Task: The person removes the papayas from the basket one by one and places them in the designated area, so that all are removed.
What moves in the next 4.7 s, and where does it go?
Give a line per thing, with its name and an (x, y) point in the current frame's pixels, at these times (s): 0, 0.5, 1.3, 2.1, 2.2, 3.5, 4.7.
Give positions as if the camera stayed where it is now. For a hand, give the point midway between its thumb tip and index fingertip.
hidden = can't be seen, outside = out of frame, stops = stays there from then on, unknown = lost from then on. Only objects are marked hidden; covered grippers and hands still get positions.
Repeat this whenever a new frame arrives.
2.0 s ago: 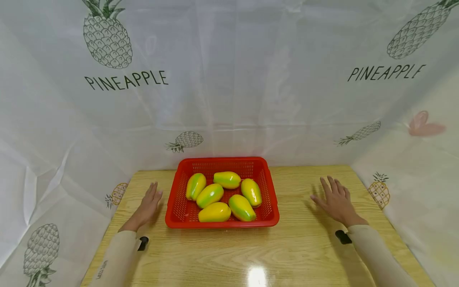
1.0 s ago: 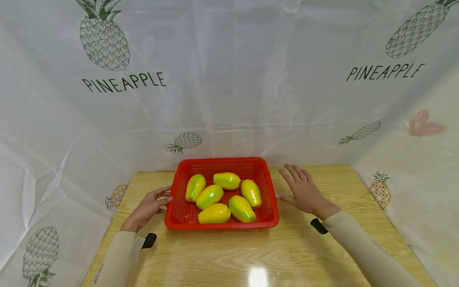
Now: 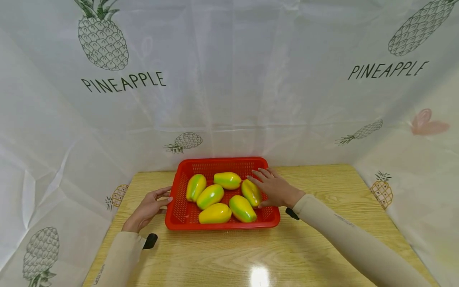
yellow-green papaya: (252, 193) (252, 192) (251, 193) (251, 191) (251, 188) (292, 179) (293, 194)
right hand: (255, 194) (253, 199) (251, 198) (250, 193) (250, 192) (295, 181) (296, 194)

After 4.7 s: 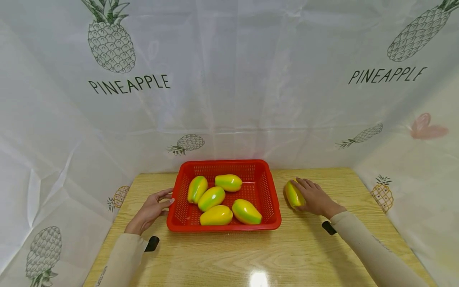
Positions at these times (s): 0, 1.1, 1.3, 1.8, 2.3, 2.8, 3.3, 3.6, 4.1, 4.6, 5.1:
yellow-green papaya: (247, 211) (247, 211) (247, 211) (247, 211) (247, 211) (247, 212) (248, 211) (252, 205) (264, 189) (284, 181) (305, 181)
right hand: (297, 197) (294, 193) (288, 189) (260, 199) (247, 214) (246, 219) (247, 217) (252, 209) (267, 192) (289, 184) (310, 184)

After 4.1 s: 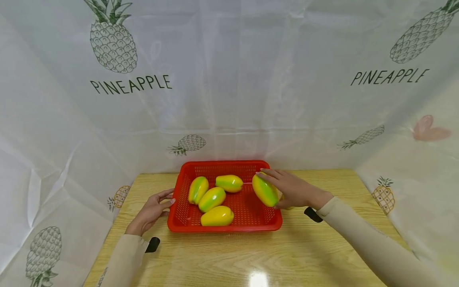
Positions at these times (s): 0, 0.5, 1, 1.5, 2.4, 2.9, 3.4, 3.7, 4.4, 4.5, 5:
yellow-green papaya: (265, 190) (286, 183) (307, 182) (319, 187) (315, 200) (312, 197) stops
right hand: (268, 193) (290, 185) (311, 185) (324, 189) (319, 202) (315, 199) (315, 200) (316, 200) (305, 188) (300, 187) (271, 186)

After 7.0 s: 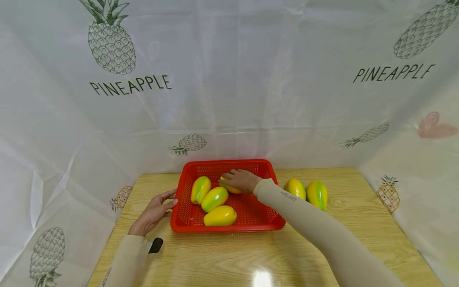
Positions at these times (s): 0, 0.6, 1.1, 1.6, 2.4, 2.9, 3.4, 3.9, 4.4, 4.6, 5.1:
yellow-green papaya: (232, 184) (238, 189) (242, 190) (248, 183) (259, 179) (268, 177) (285, 179) (310, 179) (328, 182) (331, 182) (337, 185)
right hand: (230, 188) (237, 192) (240, 194) (246, 186) (258, 182) (267, 179) (285, 181) (310, 182) (329, 185) (332, 186) (340, 187)

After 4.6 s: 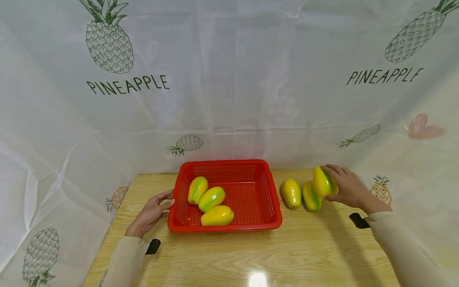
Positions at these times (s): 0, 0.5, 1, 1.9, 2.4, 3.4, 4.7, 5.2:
yellow-green papaya: (326, 182) (331, 184) (336, 189) (334, 197) (333, 196) hidden (335, 195) (335, 195)
right hand: (327, 185) (334, 187) (339, 193) (339, 201) (337, 202) (314, 189) (231, 211) (219, 217)

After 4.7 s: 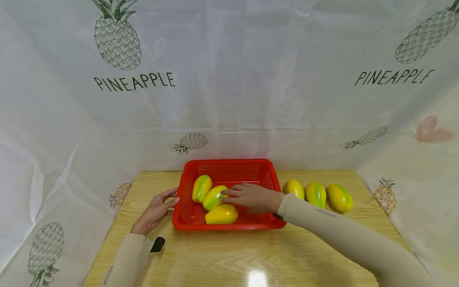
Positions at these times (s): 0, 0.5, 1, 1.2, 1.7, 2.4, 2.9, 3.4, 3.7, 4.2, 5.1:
mostly yellow papaya: (222, 214) (222, 214) (222, 216) (222, 216) (230, 214) (244, 211) (254, 198) (274, 189) (284, 190) (298, 197) (305, 220)
right hand: (234, 210) (222, 216) (219, 225) (221, 225) (230, 218) (243, 215) (254, 203) (273, 193) (284, 194) (298, 201) (305, 224)

